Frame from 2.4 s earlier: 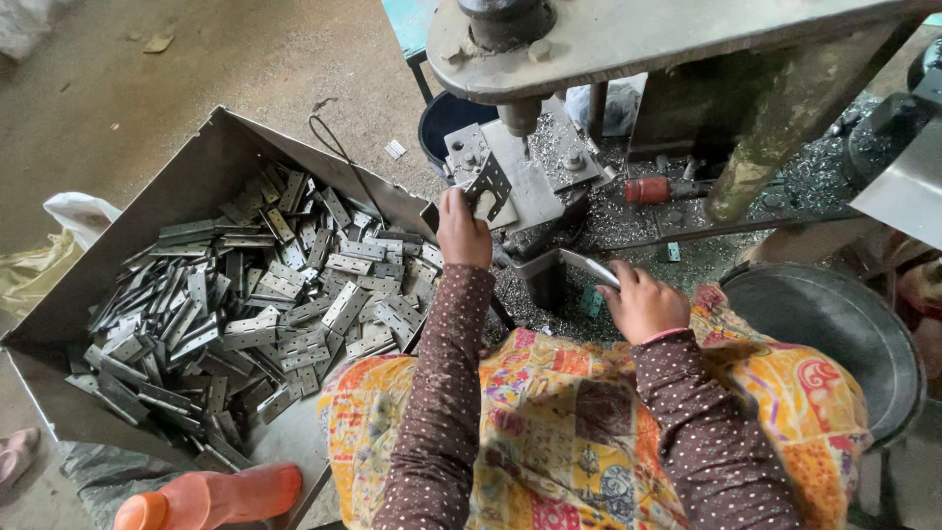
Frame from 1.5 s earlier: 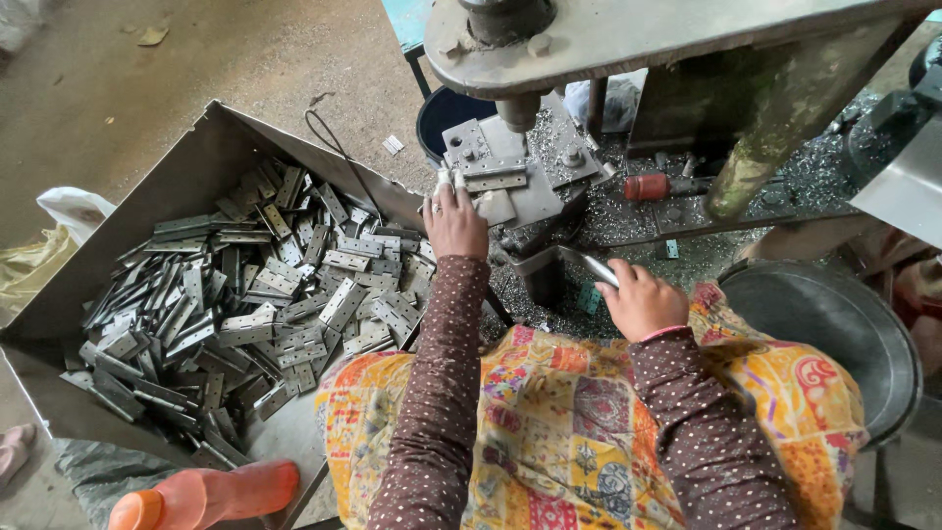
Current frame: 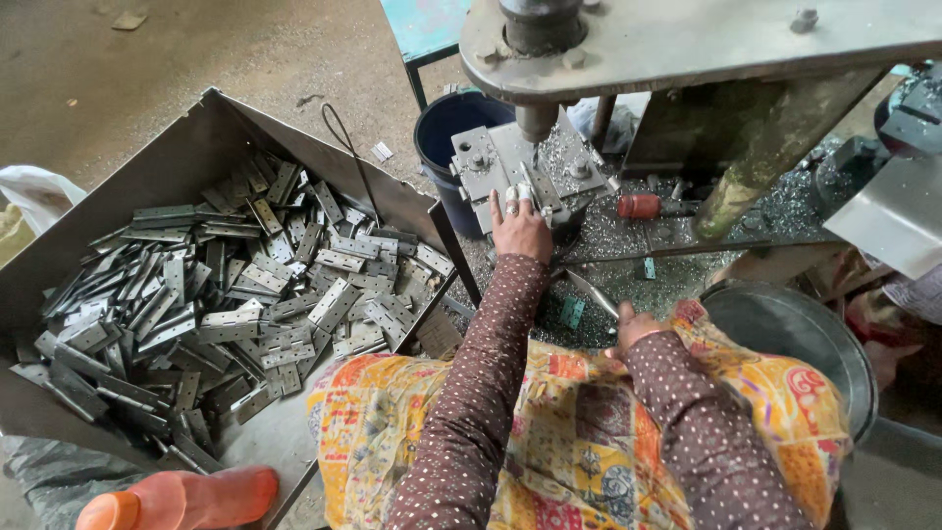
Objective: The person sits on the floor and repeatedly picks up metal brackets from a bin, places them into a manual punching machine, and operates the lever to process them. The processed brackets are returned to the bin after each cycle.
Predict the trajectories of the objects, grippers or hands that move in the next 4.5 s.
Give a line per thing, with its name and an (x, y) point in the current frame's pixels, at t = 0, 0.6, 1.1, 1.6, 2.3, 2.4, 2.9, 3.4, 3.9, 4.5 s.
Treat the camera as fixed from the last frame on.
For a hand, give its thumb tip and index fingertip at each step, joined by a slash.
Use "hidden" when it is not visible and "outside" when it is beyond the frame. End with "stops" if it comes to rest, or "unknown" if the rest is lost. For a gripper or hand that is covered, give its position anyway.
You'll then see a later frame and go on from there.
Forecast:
steel hinge bracket: (533, 190) (526, 179) (519, 171) (504, 166) (512, 150) stops
steel hinge bracket: (384, 319) (384, 319) (384, 319) (384, 319) (365, 288) (370, 297) (467, 214) (532, 205) (524, 188) (524, 173)
left hand: (533, 217)/(531, 220) (538, 220)/(537, 225) (531, 216)/(527, 214) (539, 206)/(531, 216) (385, 314)/(369, 304) (376, 305)/(376, 294) (471, 242)/(478, 225) (536, 232)/(534, 221) (539, 223)/(534, 226) (542, 219)/(536, 227)
right hand: (611, 354)/(630, 317) (615, 346)/(633, 310) (607, 370)/(628, 322) (607, 368)/(631, 318) (603, 298)/(630, 300) (605, 299)/(631, 302) (606, 306)/(630, 302) (607, 313)/(628, 307) (612, 357)/(630, 314) (608, 362)/(630, 314)

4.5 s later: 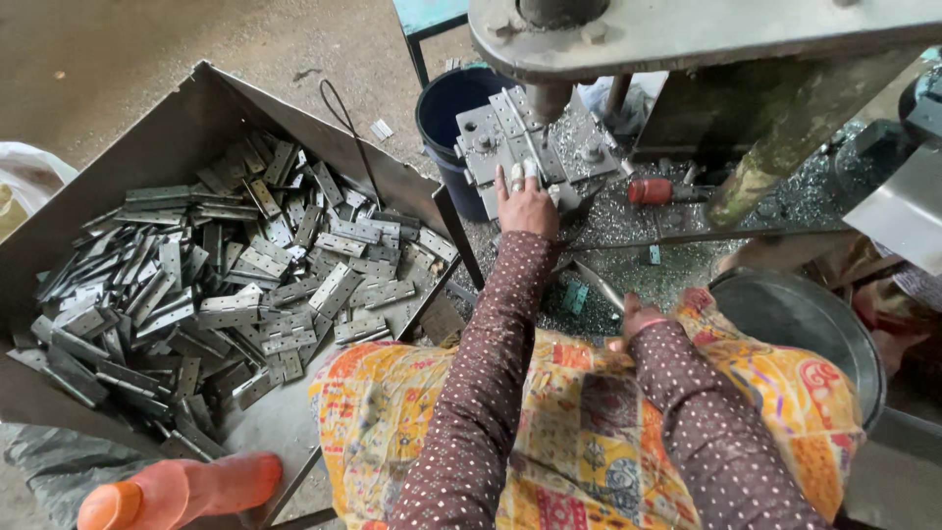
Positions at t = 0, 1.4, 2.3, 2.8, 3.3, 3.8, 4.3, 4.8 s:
metal machine lever: (596, 283) (592, 262) (591, 259) (591, 269) (597, 277) (596, 283) (600, 280) (605, 289)
steel hinge bracket: (528, 153) (523, 153) (513, 181) (537, 182) (537, 171) (531, 162) (526, 141) (527, 135)
left hand: (546, 202)/(540, 210) (541, 207)/(533, 209) (509, 210)/(498, 184) (547, 213)/(541, 201) (545, 212)/(539, 213) (544, 200)/(535, 197) (546, 187)/(538, 179) (546, 186)/(541, 187)
right hand: (611, 348)/(634, 300) (612, 285)/(635, 264) (606, 280)/(627, 265) (609, 314)/(629, 283) (621, 330)/(641, 291) (624, 343)/(641, 292) (618, 351)/(639, 297) (614, 353)/(637, 297)

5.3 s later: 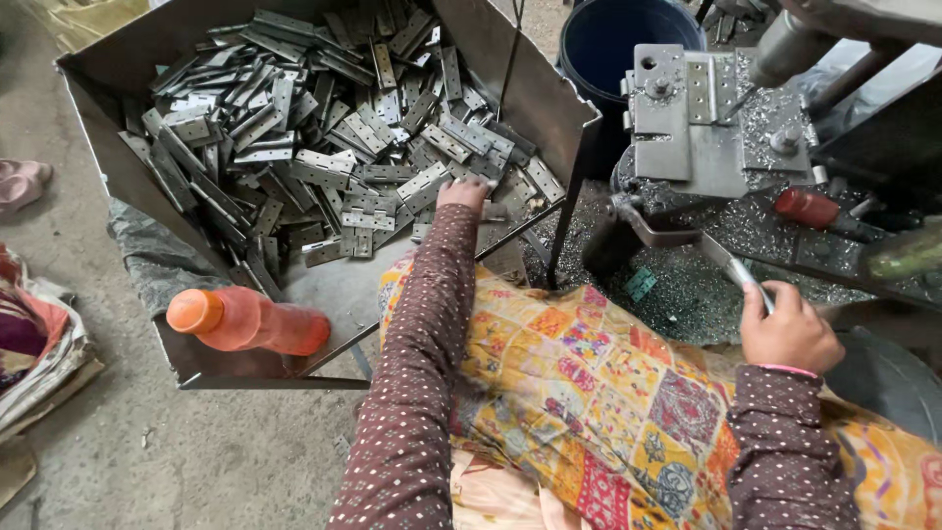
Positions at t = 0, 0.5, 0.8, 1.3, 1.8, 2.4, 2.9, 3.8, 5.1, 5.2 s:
metal machine lever: (726, 261) (725, 260) (725, 259) (727, 259) (734, 261) (740, 267) (738, 267) (733, 270) (713, 284) (713, 283)
steel hinge bracket: (468, 199) (468, 202) (469, 200) (475, 201) (489, 192) (697, 132) (695, 165) (727, 166) (720, 116) (710, 130)
left hand: (493, 205)/(487, 188) (480, 196)/(490, 183) (475, 204)/(489, 181) (498, 202)/(504, 185) (491, 206)/(502, 185) (662, 151)/(696, 125) (644, 173)/(671, 154) (696, 215)/(702, 192) (702, 175)/(691, 174) (701, 168)/(690, 167)
right hand: (753, 282)/(768, 295) (750, 285)/(765, 294) (749, 283)/(764, 292) (752, 283)/(765, 292) (758, 282)/(773, 290) (757, 289)/(776, 295) (758, 289)/(772, 297) (749, 297)/(771, 296) (706, 350)/(742, 321) (724, 341)/(759, 316)

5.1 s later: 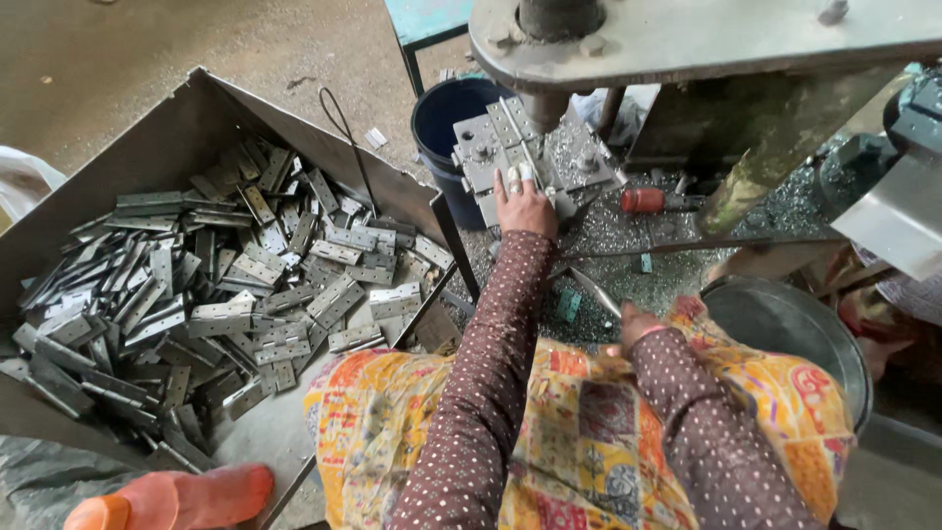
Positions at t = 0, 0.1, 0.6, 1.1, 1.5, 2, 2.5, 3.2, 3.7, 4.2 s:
metal machine lever: (593, 290) (592, 290) (592, 295) (587, 290) (588, 271) (589, 265) (590, 268) (587, 292) (588, 294) (589, 307)
steel hinge bracket: (525, 163) (524, 175) (524, 159) (513, 143) (538, 205) (523, 167) (532, 201) (528, 192) (529, 181) (528, 180)
left hand: (542, 208)/(535, 208) (539, 202)/(533, 204) (535, 201)/(529, 199) (524, 186)/(518, 183) (546, 248)/(544, 239) (534, 189)/(533, 182) (542, 240)/(528, 225) (538, 217)/(528, 209) (538, 218)/(530, 214) (539, 205)/(527, 195)
right hand: (610, 349)/(629, 312) (619, 336)/(637, 304) (609, 357)/(629, 304) (611, 354)/(626, 314) (608, 279)/(622, 272) (609, 279)/(622, 268) (606, 279)/(620, 270) (610, 347)/(630, 309) (604, 367)/(623, 318) (602, 366)/(622, 309)

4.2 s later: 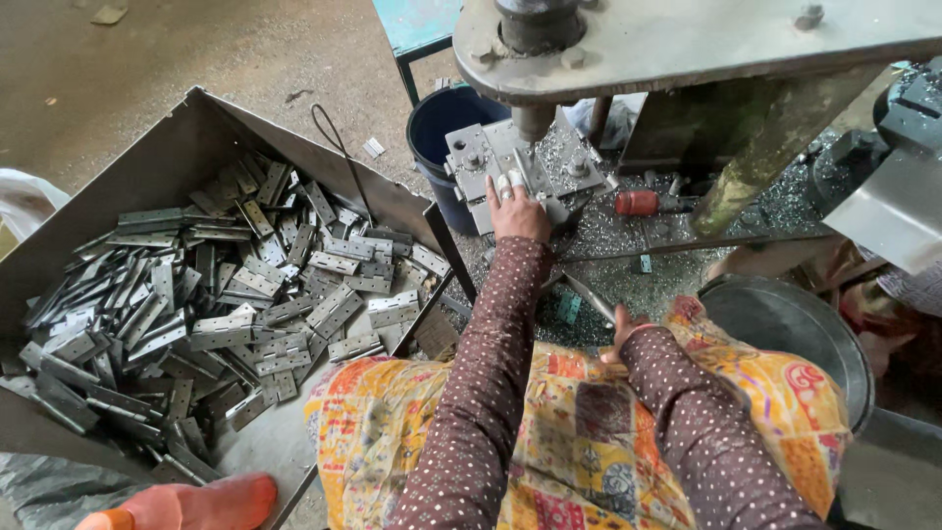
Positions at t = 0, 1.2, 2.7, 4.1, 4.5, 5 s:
metal machine lever: (587, 293) (597, 289) (582, 261) (584, 270) (584, 272) (587, 287)
steel hinge bracket: (521, 169) (512, 139) (492, 127) (492, 127) (492, 127) hidden
steel hinge bracket: (393, 309) (393, 309) (436, 216) (509, 165) stops
left hand: (533, 194)/(521, 184) (535, 181)/(531, 180) (447, 241)/(449, 219) (530, 201)/(524, 203) (531, 197)/(524, 203) (524, 195)/(517, 194)
right hand: (603, 351)/(621, 294) (611, 345)/(630, 297) (599, 276)/(618, 274) (616, 321)/(629, 291) (612, 329)/(629, 286) (602, 345)/(628, 297)

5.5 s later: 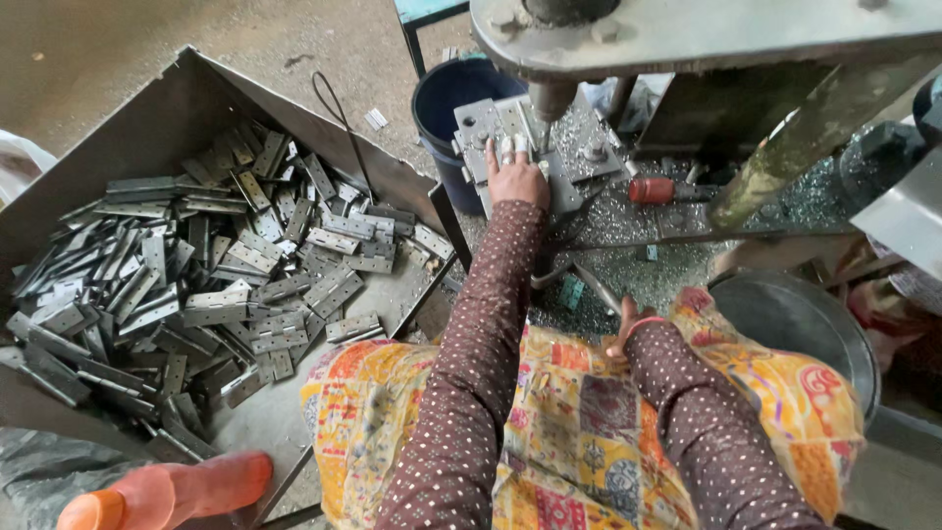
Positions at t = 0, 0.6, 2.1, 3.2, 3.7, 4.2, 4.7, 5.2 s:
metal machine lever: (595, 284) (598, 261) (598, 260) (600, 267) (598, 288) (601, 275) (603, 269) (602, 282)
steel hinge bracket: (521, 128) (532, 172) (525, 181) (548, 178) (542, 171) (541, 158) (536, 151) (533, 147)
left hand: (536, 178)/(531, 185) (549, 232)/(547, 203) (516, 195)/(513, 168) (569, 210)/(549, 219) (556, 204)/(542, 200) (555, 194)/(547, 211) (549, 205)/(544, 210) (551, 196)/(543, 210)
right hand: (612, 359)/(631, 308) (616, 278)/(634, 270) (614, 280)/(633, 274) (618, 316)/(639, 281) (614, 359)/(634, 302) (623, 338)/(643, 293) (625, 330)/(649, 295) (621, 342)/(645, 303)

